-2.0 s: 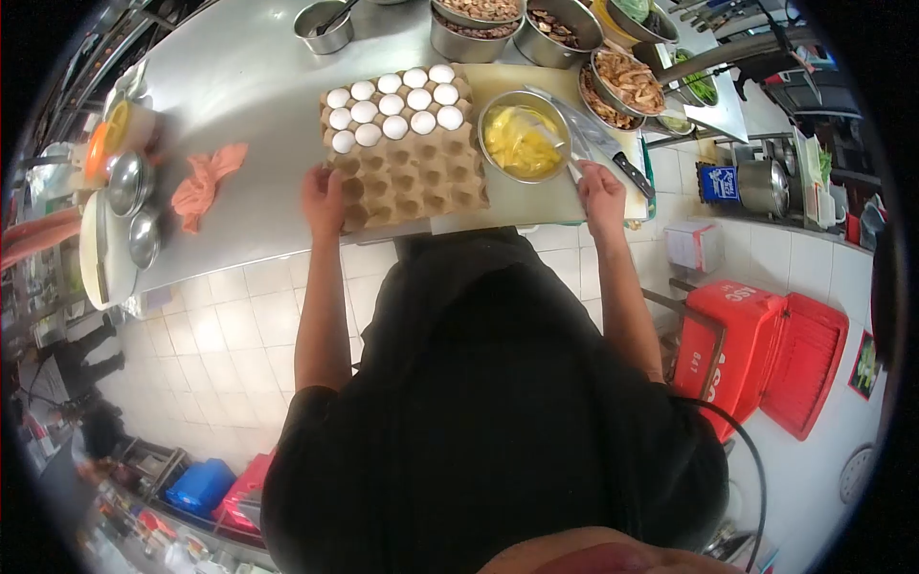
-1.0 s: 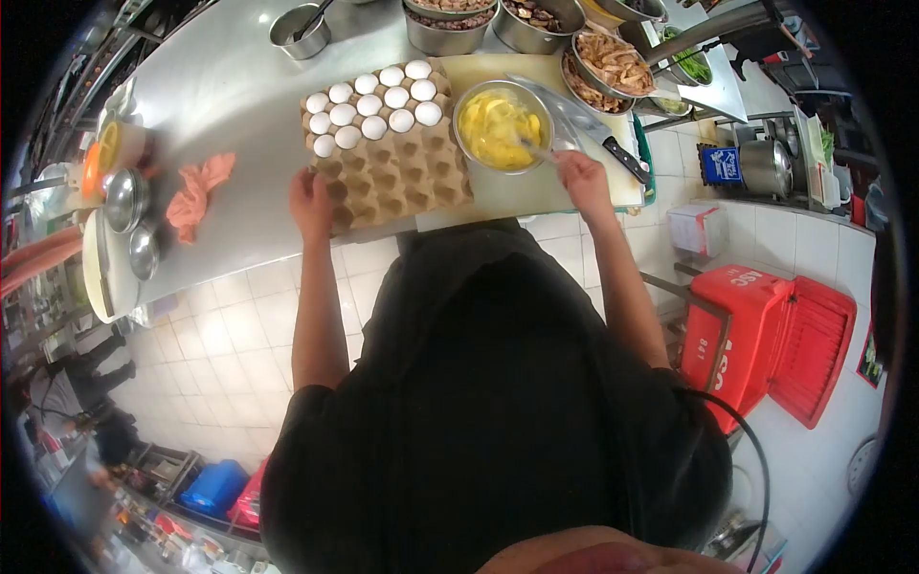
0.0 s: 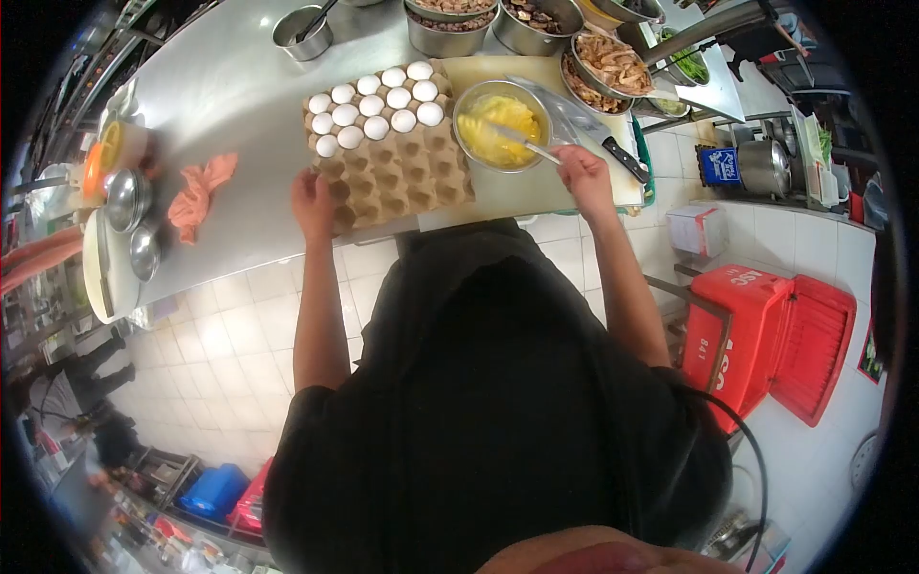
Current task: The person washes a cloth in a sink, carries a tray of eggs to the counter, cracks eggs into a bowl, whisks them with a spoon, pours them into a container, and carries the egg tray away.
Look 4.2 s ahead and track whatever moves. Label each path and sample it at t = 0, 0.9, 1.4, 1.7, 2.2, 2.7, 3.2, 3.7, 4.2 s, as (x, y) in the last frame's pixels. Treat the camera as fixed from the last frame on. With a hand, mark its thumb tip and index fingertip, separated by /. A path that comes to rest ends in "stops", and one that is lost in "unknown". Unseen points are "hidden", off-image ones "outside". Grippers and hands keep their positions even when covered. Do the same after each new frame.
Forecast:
steel mixing bowl: (503, 125) (503, 125) (503, 125) (503, 125) (503, 125) (503, 125) (503, 125) (505, 122) outside
metal fork: (528, 145) (539, 161) (537, 160) (554, 138) (548, 137) (607, 163) (602, 156) stops
right hand: (564, 150)/(553, 152) (563, 157)/(554, 162) (567, 163)/(558, 165) (572, 162)/(562, 163) (585, 169)/(577, 163) (620, 191)/(618, 183) (588, 156)/(588, 153) (545, 137)/(540, 142) outside

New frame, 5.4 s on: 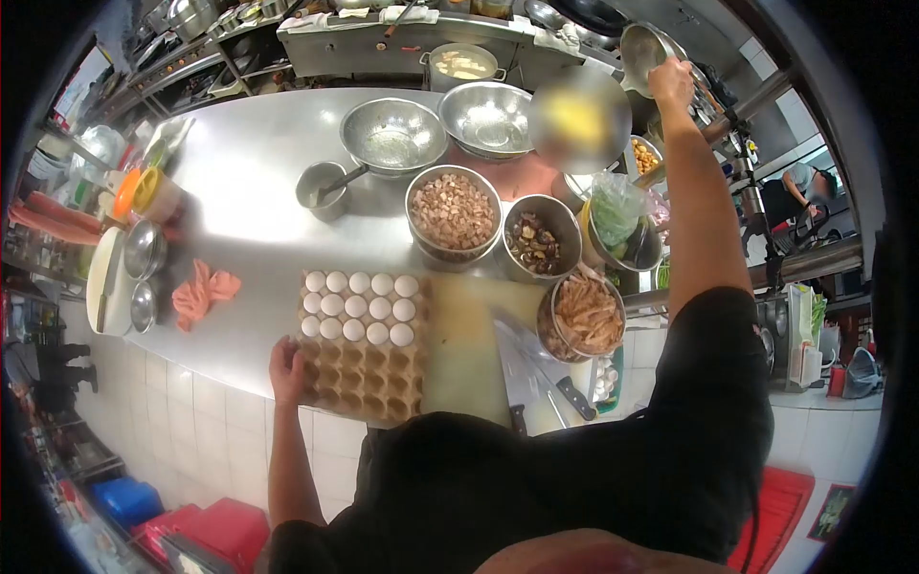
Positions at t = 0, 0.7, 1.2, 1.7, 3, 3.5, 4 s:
steel mixing bowl: (650, 59) (636, 59) (502, 309) (483, 346) stops
white egg: (402, 334) (402, 334) (402, 334) (402, 334) (616, 456) (613, 439) (512, 342)
white egg: (312, 326) (312, 326) (312, 326) (312, 326) (296, 343) (281, 349) (303, 355)
left hand: (300, 354)/(289, 337) (307, 357)/(294, 340) (308, 363)/(296, 347) (298, 373)/(283, 354) (297, 354)/(293, 337) (271, 355)/(284, 344) (319, 360)/(309, 341)
right hand: (660, 68)/(671, 67) (644, 83)/(641, 85) (525, 344)/(519, 341) (429, 420)/(435, 408) (621, 456)/(626, 456) (623, 443)/(623, 433) (503, 359)/(516, 344)

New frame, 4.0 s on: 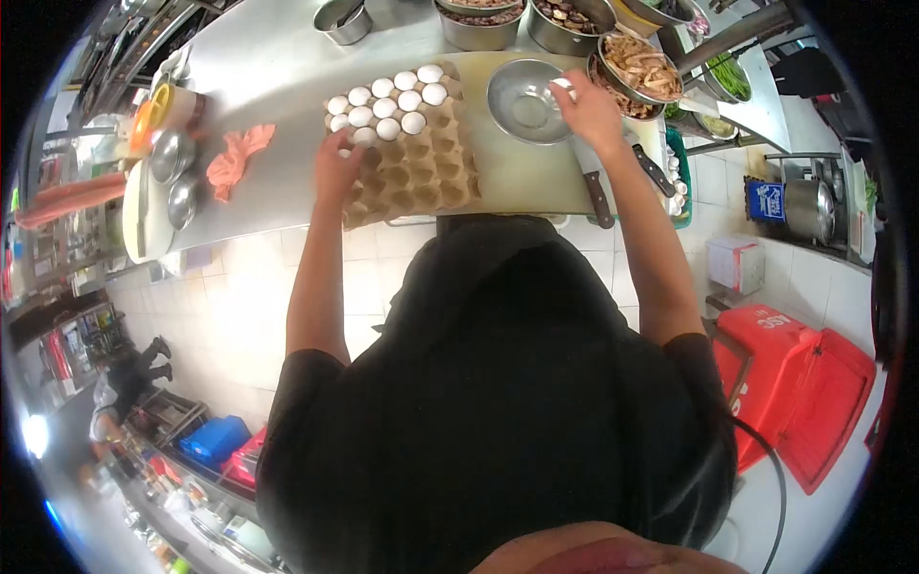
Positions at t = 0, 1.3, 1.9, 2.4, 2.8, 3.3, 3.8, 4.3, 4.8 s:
white egg: (412, 123) (409, 123) (713, 185) (683, 232) (647, 103) (601, 56) hidden hidden hidden
white egg: (365, 136) (335, 148) (339, 155) (339, 155) (341, 155) (346, 159) (408, 136) (558, 178) (670, 228)
white egg: (345, 151) (343, 173) (338, 183) (334, 183) (341, 182) (348, 185) (391, 169) hidden hidden
left hand: (362, 147)/(348, 133) (327, 152)/(331, 137) (334, 158)/(341, 146) (335, 156)/(342, 145) (337, 157)/(341, 145) (343, 160)/(339, 146) (414, 140)/(412, 118) (546, 177)/(546, 147) (416, 136)/(404, 113)
right hand: (555, 87)/(566, 77) (408, 136)/(396, 118) (716, 187)/(719, 174) (696, 228)/(692, 220) (636, 101)/(642, 91) (604, 48)/(597, 46) (729, 151)/(747, 156) (571, 190)/(580, 164) (683, 230)/(684, 227)

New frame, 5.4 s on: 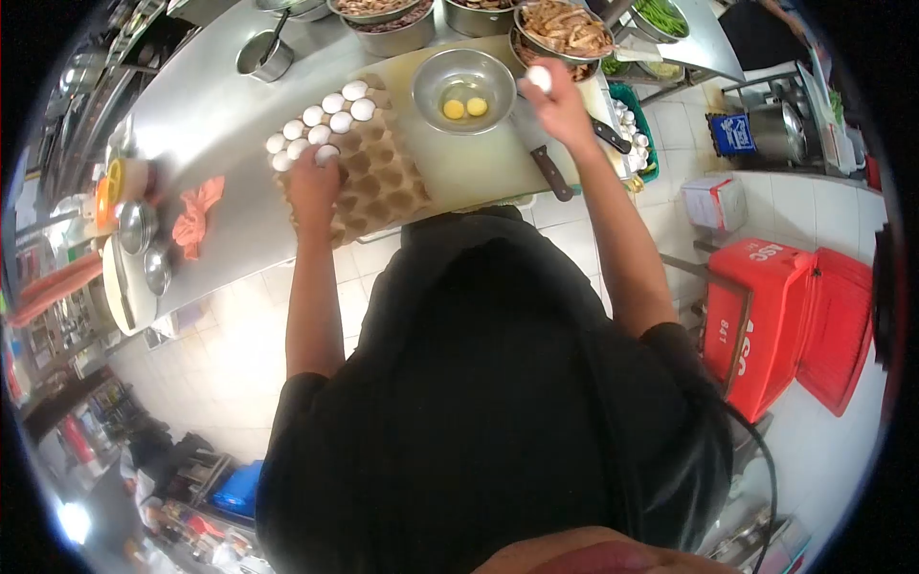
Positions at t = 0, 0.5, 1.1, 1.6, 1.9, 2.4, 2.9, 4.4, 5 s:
white egg: (538, 79) (453, 71) (607, 39) (690, 85) hidden hidden hidden hidden hidden
white egg: (326, 154) (322, 156) (318, 155) (364, 127) (399, 126) (550, 125) (639, 184) hidden hidden
white egg: hidden hidden (322, 189) (363, 160) (397, 157) (480, 160) (436, 156) (407, 159) (511, 141)
left hand: (333, 157)/(319, 146) (317, 160)/(307, 154) (317, 163)/(311, 151) (364, 132)/(358, 118) (405, 127)/(399, 111) (496, 132)/(494, 119) (440, 123)/(446, 122) (396, 132)/(405, 131) (488, 123)/(492, 117)
right hand: (525, 85)/(537, 66) (443, 71)/(457, 62) (608, 30)/(605, 25) (683, 82)/(707, 78) (653, 86)/(655, 87) (562, 140)/(568, 110) (645, 183)/(647, 177) (693, 95)/(711, 96) (506, 149)/(506, 124)

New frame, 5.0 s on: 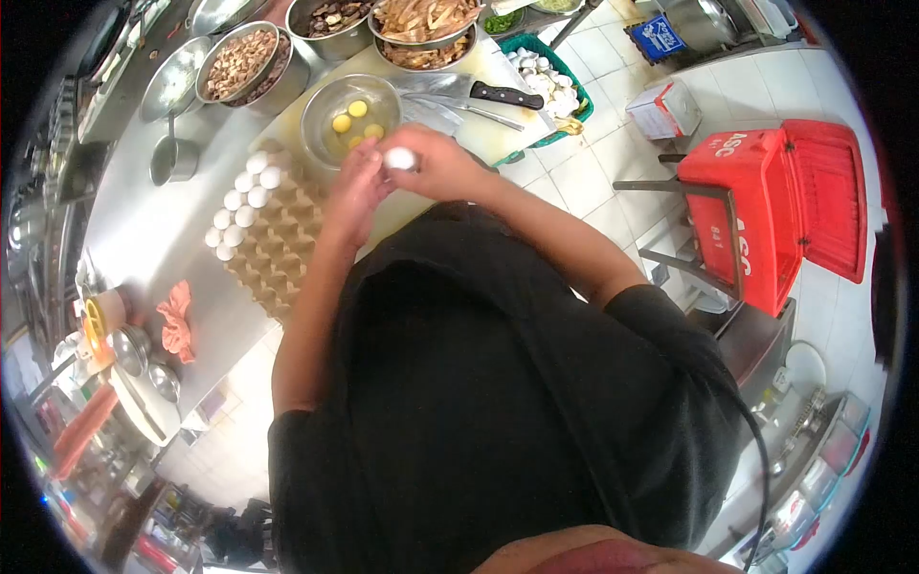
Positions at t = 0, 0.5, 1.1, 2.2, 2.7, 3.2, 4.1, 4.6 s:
white egg: (399, 159) (577, 133) (427, 77) (579, 35) hidden hidden hidden hidden
white egg: (270, 177) (270, 177) (270, 177) (270, 177) (270, 177) (271, 181) (604, 87) (578, 135)
left hand: (371, 151)/(378, 140) (330, 191)/(336, 177) (302, 205)/(304, 192) (288, 227)/(286, 217) (283, 227)/(284, 219) (281, 233)/(278, 224) (260, 214)/(247, 201) (264, 172)/(251, 154)
right hand: (398, 169)/(388, 145) (577, 127)/(579, 122) (413, 85)/(422, 63) (589, 20)/(584, 17) (543, 62)/(557, 54) (275, 198)/(251, 191) (597, 87)/(605, 78) (583, 131)/(583, 123)

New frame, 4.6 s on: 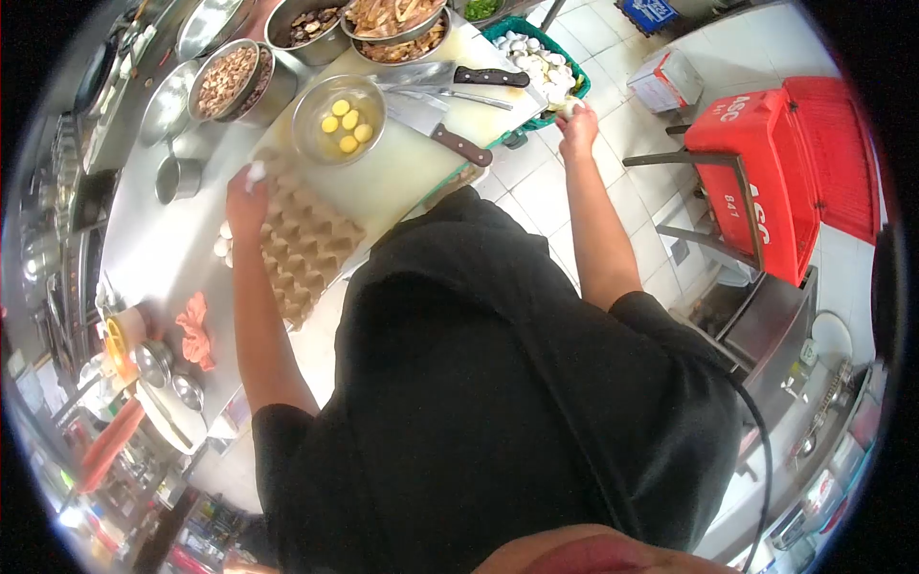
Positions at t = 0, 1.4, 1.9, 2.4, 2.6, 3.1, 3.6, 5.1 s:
white egg: (572, 109) (333, 101) (313, 86) outside (536, 4) hidden hidden hidden
white egg: (257, 172) (249, 188) (279, 201) (280, 207) (288, 202) (375, 171) (596, 107) (393, 31)
left hand: (260, 180)/(247, 165) (255, 197)/(237, 195) (283, 212)/(268, 210) (281, 219)/(268, 217) (289, 214)/(278, 210) (363, 184)/(356, 170) (305, 210)/(302, 202) (258, 289)/(246, 292)
right hand: (573, 103)/(574, 96) (319, 111)/(330, 96) (291, 102)/(303, 91) outside (515, 5)/outside (376, 188)/(351, 160) (586, 102)/(599, 98) (378, 28)/(379, 21)

